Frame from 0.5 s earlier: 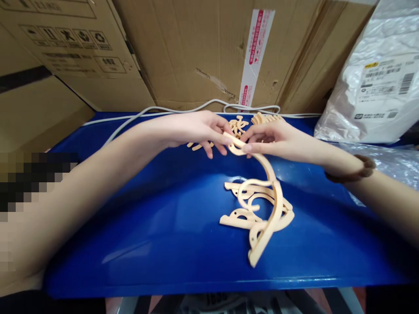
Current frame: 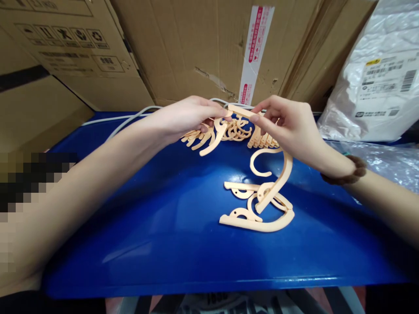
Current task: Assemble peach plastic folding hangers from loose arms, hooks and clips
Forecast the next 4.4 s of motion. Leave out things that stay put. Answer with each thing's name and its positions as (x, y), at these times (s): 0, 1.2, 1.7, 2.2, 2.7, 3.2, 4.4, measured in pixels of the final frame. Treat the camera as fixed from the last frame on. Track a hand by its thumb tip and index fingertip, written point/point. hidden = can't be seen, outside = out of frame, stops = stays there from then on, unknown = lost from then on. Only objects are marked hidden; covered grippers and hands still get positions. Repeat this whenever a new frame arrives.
peach folding hanger: (272, 157) (305, 132) (230, 100) (237, 122) (229, 119) (232, 120) (235, 122)
curved peach hanger arm: hidden (290, 111) (258, 94) (265, 133) (281, 124) (273, 121) (269, 123)
peach plastic hanger hook: (262, 160) (371, 130) (233, 108) (237, 128) hidden hidden hidden
peach plastic hanger clip: (215, 137) (204, 126) hidden hidden hidden hidden hidden
left hand: (229, 115)/(225, 125) (222, 98)/(217, 114) (236, 112)/(239, 108) (236, 139)/(250, 129) (222, 140)/(234, 123) (231, 141)/(239, 124) (236, 143)/(242, 127)
right hand: (252, 116)/(252, 117) (284, 93)/(275, 98) (266, 109)/(272, 101) (258, 118)/(254, 116) (269, 112)/(266, 122) (267, 115)/(268, 115) (257, 118)/(265, 116)

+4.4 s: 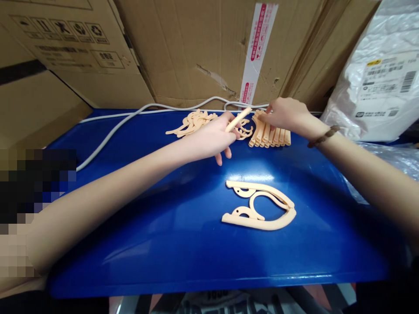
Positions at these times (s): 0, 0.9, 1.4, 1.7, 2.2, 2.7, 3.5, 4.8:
peach folding hanger: (237, 121) (238, 121) (223, 128) (229, 138) (259, 117) (299, 129) (260, 87) (284, 119)
peach plastic hanger hook: hidden hidden hidden hidden (219, 112) (229, 112) hidden hidden
peach plastic hanger clip: hidden hidden hidden (216, 149) (251, 139) (332, 154) (217, 124) (180, 122)
left hand: (239, 142)/(244, 126) (239, 136)/(242, 126) (240, 91)/(235, 125) (242, 89)/(229, 117) (222, 93)/(216, 111) (231, 107)/(225, 123) (241, 103)/(237, 111) (189, 112)/(184, 113)
right hand: (259, 117)/(266, 115) (260, 116)/(268, 116) (248, 97)/(254, 116) (225, 102)/(228, 124) (245, 98)/(240, 98) (261, 89)/(258, 108) (297, 65)/(306, 52) (280, 113)/(279, 112)

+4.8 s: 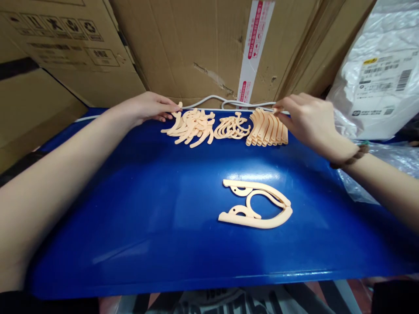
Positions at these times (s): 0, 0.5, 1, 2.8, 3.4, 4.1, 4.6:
peach folding hanger: (282, 118) (280, 126) (283, 128) hidden hidden hidden hidden
peach folding hanger: (255, 205) (255, 205) (255, 205) hidden (225, 95) (227, 113) (240, 118)
curved peach hanger arm: hidden hidden hidden hidden (255, 83) (268, 100) (282, 122)
peach plastic hanger hook: (259, 201) (259, 201) (259, 201) hidden (226, 104) hidden hidden
peach plastic hanger clip: (177, 120) (172, 127) (181, 133) hidden hidden hidden hidden
left hand: (186, 110)/(181, 111) (188, 114)/(175, 117) (191, 133)/(185, 115) (210, 108)/(204, 108) (232, 113)/(237, 109) (224, 142)/(236, 126) (242, 138)/(252, 121)
right hand: (278, 111)/(276, 111) (276, 130)/(267, 127) (245, 185)/(243, 169) unknown

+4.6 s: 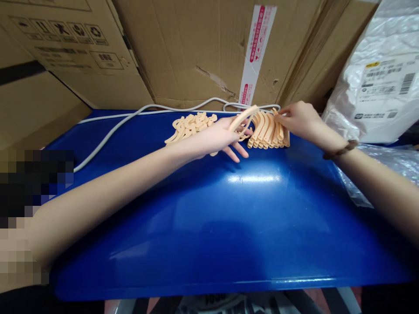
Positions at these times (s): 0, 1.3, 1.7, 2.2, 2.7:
peach folding hanger: (241, 120) (252, 103) (260, 113) (308, 128) (255, 85)
peach plastic hanger hook: hidden (218, 116) (228, 110) (234, 123) hidden
peach plastic hanger clip: hidden hidden (275, 143) (349, 107) (228, 109)
left hand: (243, 141)/(253, 124) (236, 85)/(217, 113) (229, 107)/(226, 126) (236, 114)/(232, 121) (239, 99)/(244, 104)
right hand: (276, 116)/(276, 116) (262, 102)/(258, 113) (264, 115)/(262, 124) (274, 97)/(268, 101) (292, 87)/(289, 91)

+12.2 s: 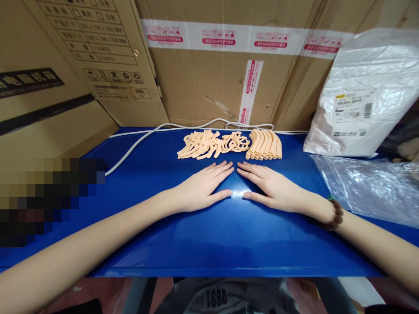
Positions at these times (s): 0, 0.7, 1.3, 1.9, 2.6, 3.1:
right hand: (244, 197)/(237, 170) (244, 198)/(236, 172) (244, 197)/(236, 171) (244, 197)/(235, 172) (261, 149)/(263, 140) (266, 136)/(284, 129)

